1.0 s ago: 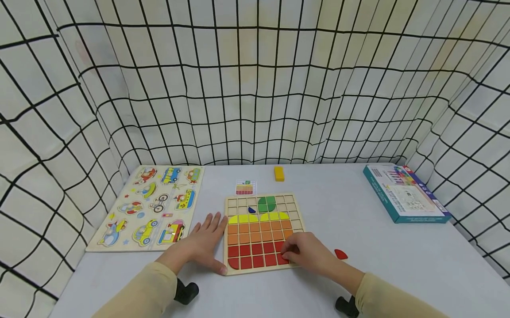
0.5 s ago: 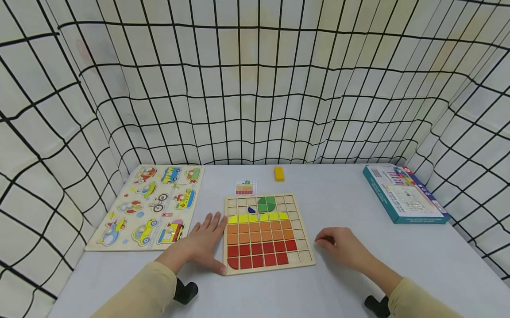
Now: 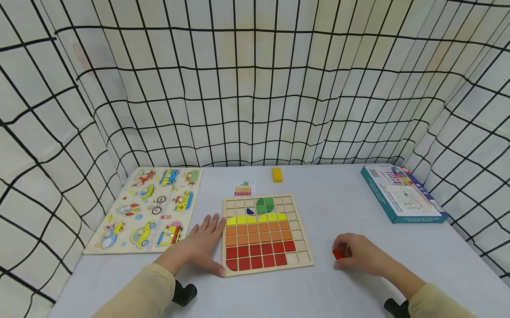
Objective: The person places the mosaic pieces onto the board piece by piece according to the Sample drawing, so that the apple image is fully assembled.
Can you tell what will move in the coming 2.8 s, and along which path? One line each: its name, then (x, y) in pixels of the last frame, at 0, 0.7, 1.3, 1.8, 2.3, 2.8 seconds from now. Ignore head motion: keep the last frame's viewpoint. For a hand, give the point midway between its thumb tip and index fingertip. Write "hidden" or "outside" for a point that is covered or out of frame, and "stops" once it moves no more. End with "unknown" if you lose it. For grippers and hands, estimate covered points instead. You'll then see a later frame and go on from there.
red quarter-circle mosaic piece: (339, 255) (337, 253) (310, 250) (295, 255) (289, 257) hidden
right hand: (323, 258) (322, 248) (295, 245) (286, 256) (281, 262) unknown

